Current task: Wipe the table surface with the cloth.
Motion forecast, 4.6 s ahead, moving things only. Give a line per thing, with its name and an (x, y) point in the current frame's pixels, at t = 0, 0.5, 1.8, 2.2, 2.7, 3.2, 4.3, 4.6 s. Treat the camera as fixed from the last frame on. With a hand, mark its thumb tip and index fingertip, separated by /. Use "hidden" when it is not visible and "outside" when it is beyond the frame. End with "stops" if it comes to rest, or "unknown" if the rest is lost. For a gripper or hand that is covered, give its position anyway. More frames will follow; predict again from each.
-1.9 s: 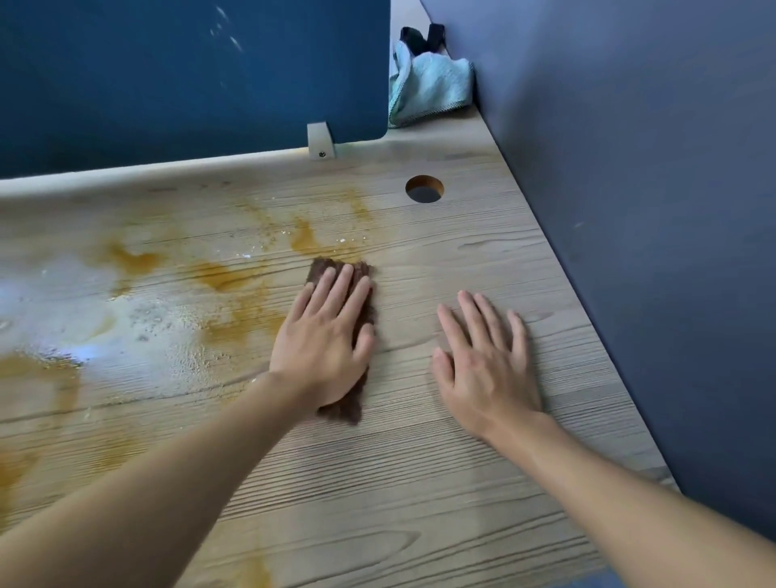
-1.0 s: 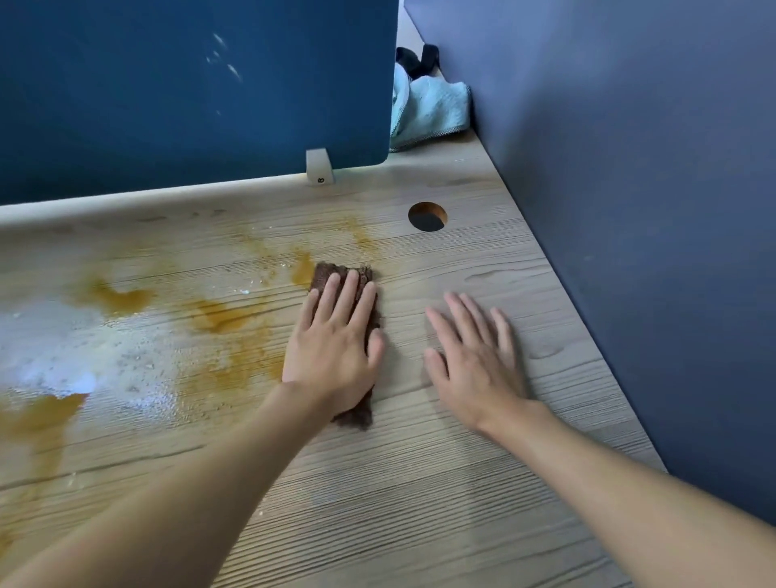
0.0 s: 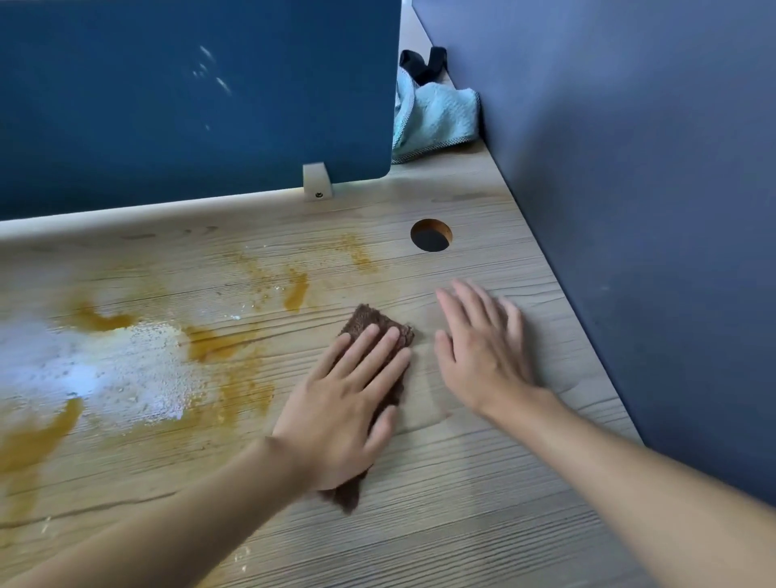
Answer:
brown cloth: (361, 402) (355, 366) (354, 270) (352, 263) (358, 309) (327, 285) (325, 333) (286, 279)
left hand: (395, 403)/(402, 346) (384, 361)/(393, 308) (378, 252)/(372, 212) (379, 245)/(369, 206) (380, 303)/(392, 264) (349, 274)/(360, 238) (354, 324)/(353, 276) (310, 261)/(299, 226)
right hand: (440, 330)/(440, 297) (437, 328)/(438, 292) (425, 293)/(433, 245) (410, 285)/(417, 236) (397, 280)/(415, 243) (398, 279)/(412, 243) (367, 329)/(373, 289) (368, 330)/(371, 288)

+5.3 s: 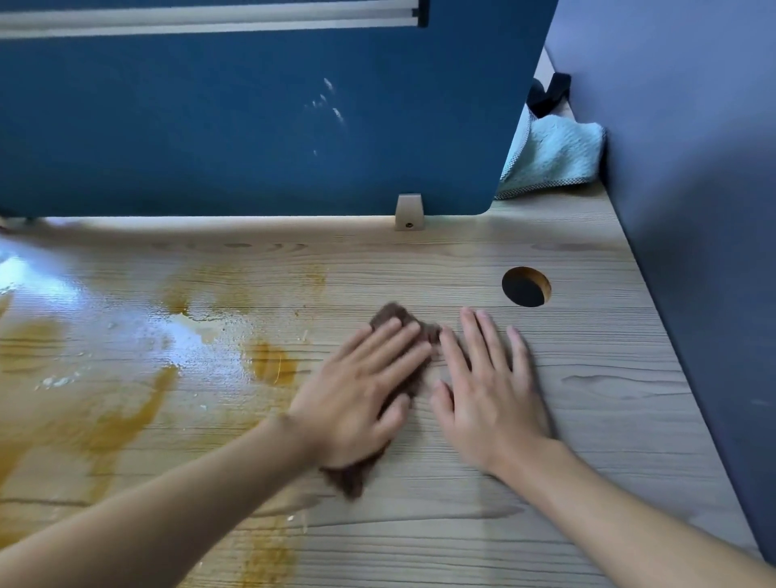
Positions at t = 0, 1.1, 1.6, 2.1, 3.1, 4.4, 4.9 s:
brown cloth: (376, 396) (343, 359) (332, 387) (341, 486) outside outside outside
left hand: (405, 395)/(420, 341) (372, 345)/(363, 295) (368, 378)/(358, 322) (380, 478)/(376, 402) outside/(380, 566) outside outside
right hand: (438, 379)/(451, 332) (424, 439)/(435, 380) (414, 505)/(420, 433) (414, 500)/(423, 431) (396, 586)/(413, 496) outside/(409, 561) outside/(399, 578)

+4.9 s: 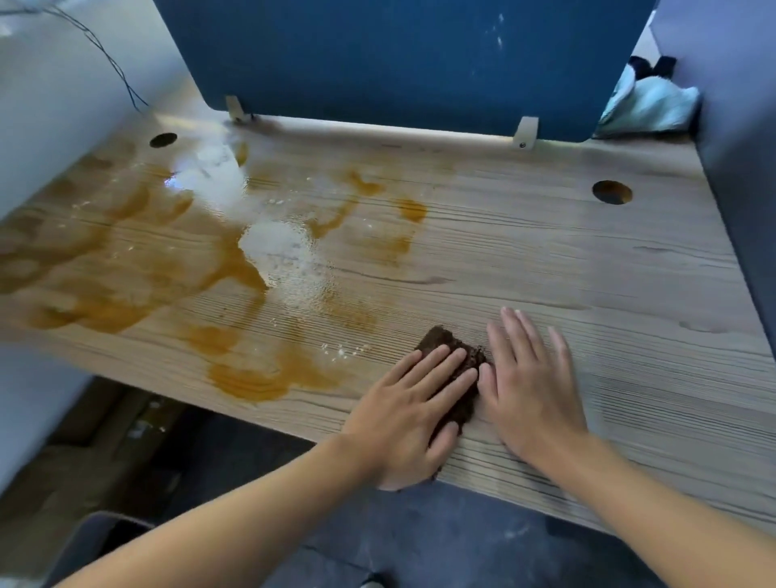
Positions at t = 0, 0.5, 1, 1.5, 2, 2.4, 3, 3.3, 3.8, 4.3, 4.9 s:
brown cloth: (432, 400) (408, 373) (405, 365) (406, 401) (408, 385) (403, 379) (410, 337) (413, 358) (415, 342) (419, 310) (419, 254)
left hand: (452, 421)/(466, 366) (437, 369)/(441, 320) (439, 358)/(435, 309) (434, 410)/(447, 354) (427, 401)/(447, 350) (430, 384)/(443, 331) (432, 336)/(448, 292) (435, 362)/(450, 314) (435, 347)/(451, 300) (441, 315)/(459, 274) (439, 245)/(436, 212)
right hand: (485, 363)/(496, 328) (472, 376)/(483, 336) (473, 375)/(483, 341) (466, 347)/(476, 316) (466, 349)/(477, 317) (466, 349)/(477, 316) (467, 351)/(478, 320) (468, 351)/(476, 325) (477, 293)/(486, 266) stops

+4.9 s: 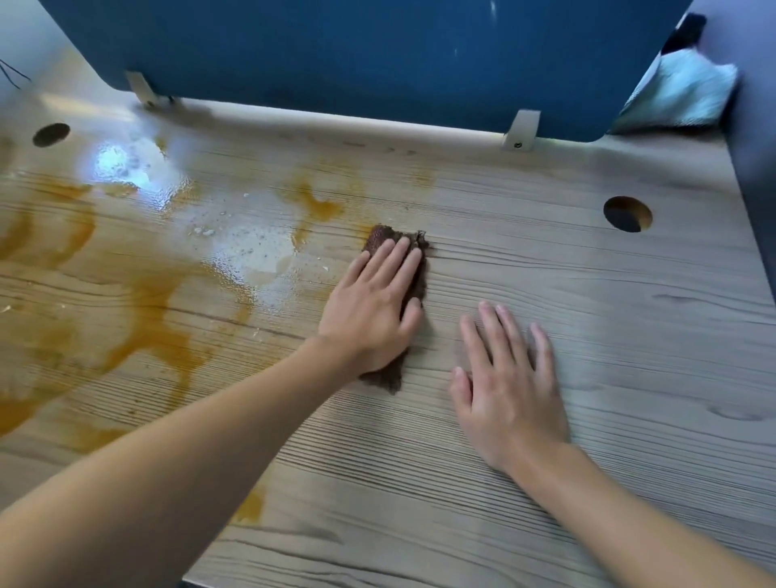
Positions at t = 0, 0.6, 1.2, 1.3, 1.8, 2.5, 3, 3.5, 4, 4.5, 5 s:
brown cloth: (388, 307) (397, 361) (399, 325) (394, 269) (398, 258) (405, 309) (412, 293) (415, 257) (419, 238) (421, 190) (416, 182)
left hand: (414, 298)/(409, 248) (425, 365)/(433, 304) (424, 328)/(444, 276) (420, 264)/(421, 219) (423, 250)/(421, 207) (425, 318)/(447, 267) (432, 300)/(454, 254) (437, 257)/(453, 214) (442, 237)/(460, 197) (446, 181)/(449, 148) (437, 168)/(436, 135)
right hand: (460, 369)/(472, 322) (466, 302)/(477, 267) (467, 304)/(479, 268) (467, 304)/(479, 267) (468, 304)/(478, 266) (466, 272)/(476, 242) (467, 271)/(479, 243) (466, 258)/(477, 243) (459, 254)/(481, 223) stops

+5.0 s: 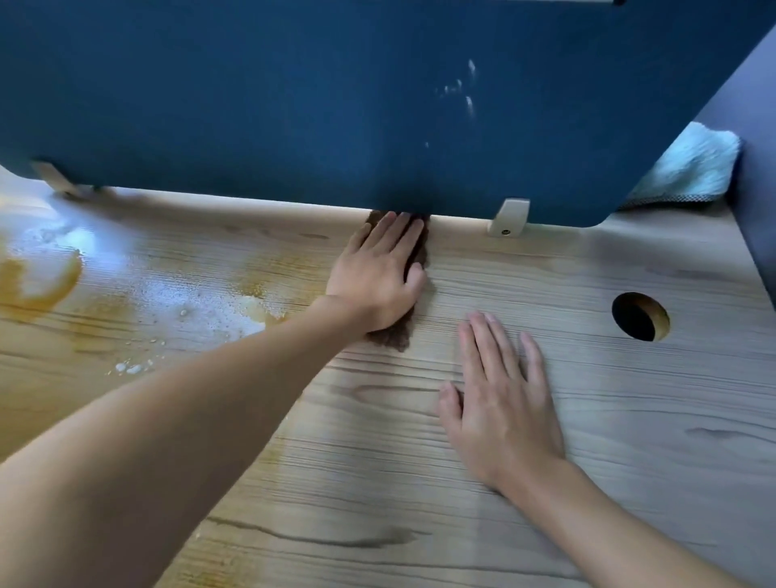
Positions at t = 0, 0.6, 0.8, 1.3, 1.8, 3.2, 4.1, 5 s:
brown cloth: (390, 276) (381, 356) (362, 327) (343, 306) (339, 311) (317, 345) (322, 405) (298, 480)
left hand: (414, 264)/(411, 220) (415, 357)/(418, 296) (384, 322)/(389, 269) (365, 296)/(366, 248) (358, 303)/(356, 254) (337, 340)/(332, 285) (345, 408)/(352, 339) (329, 474)/(332, 396)
right hand: (448, 380)/(469, 326) (450, 379)/(468, 329) (396, 392)/(418, 339) (395, 395)/(417, 340) (398, 393)/(418, 336) (384, 445)/(399, 379) (391, 487)/(409, 417) (381, 583)/(392, 493)

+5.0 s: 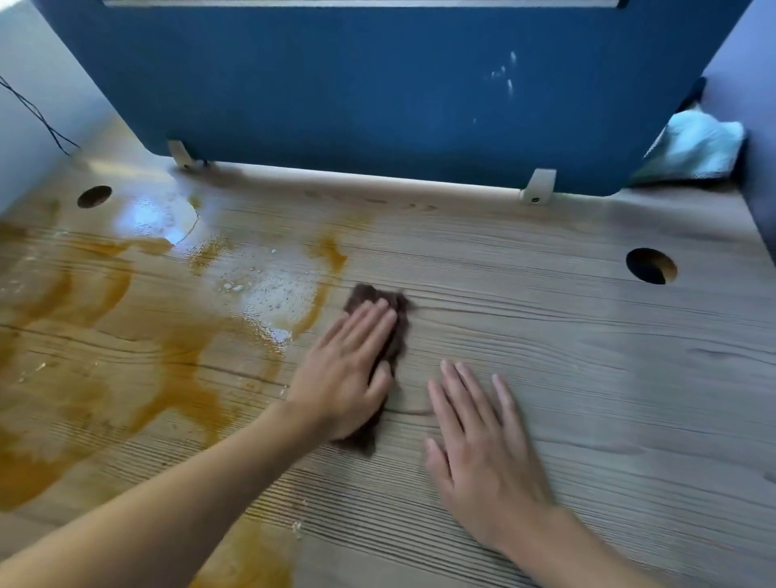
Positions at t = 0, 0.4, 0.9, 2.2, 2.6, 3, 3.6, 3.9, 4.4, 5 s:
brown cloth: (364, 367) (372, 419) (362, 458) (324, 562) (299, 586) (295, 577) (323, 535) (379, 460) (453, 330) (716, 401)
left hand: (389, 362)/(391, 309) (389, 421)/(403, 362) (380, 462)/(393, 395) (351, 580)/(367, 493) outside/(337, 509) (329, 578)/(326, 488) (296, 428)/(301, 379) (347, 407)/(364, 361) (413, 333)/(406, 312) (453, 366)/(444, 332)
right hand: (427, 443)/(436, 387) (428, 438)/(437, 381) (421, 459)/(434, 403) (406, 496)/(423, 428) (379, 547)/(397, 467) (382, 549)/(398, 469) (293, 515)/(325, 435) (337, 453)/(362, 382) (416, 324)/(427, 278) (679, 361)/(724, 341)

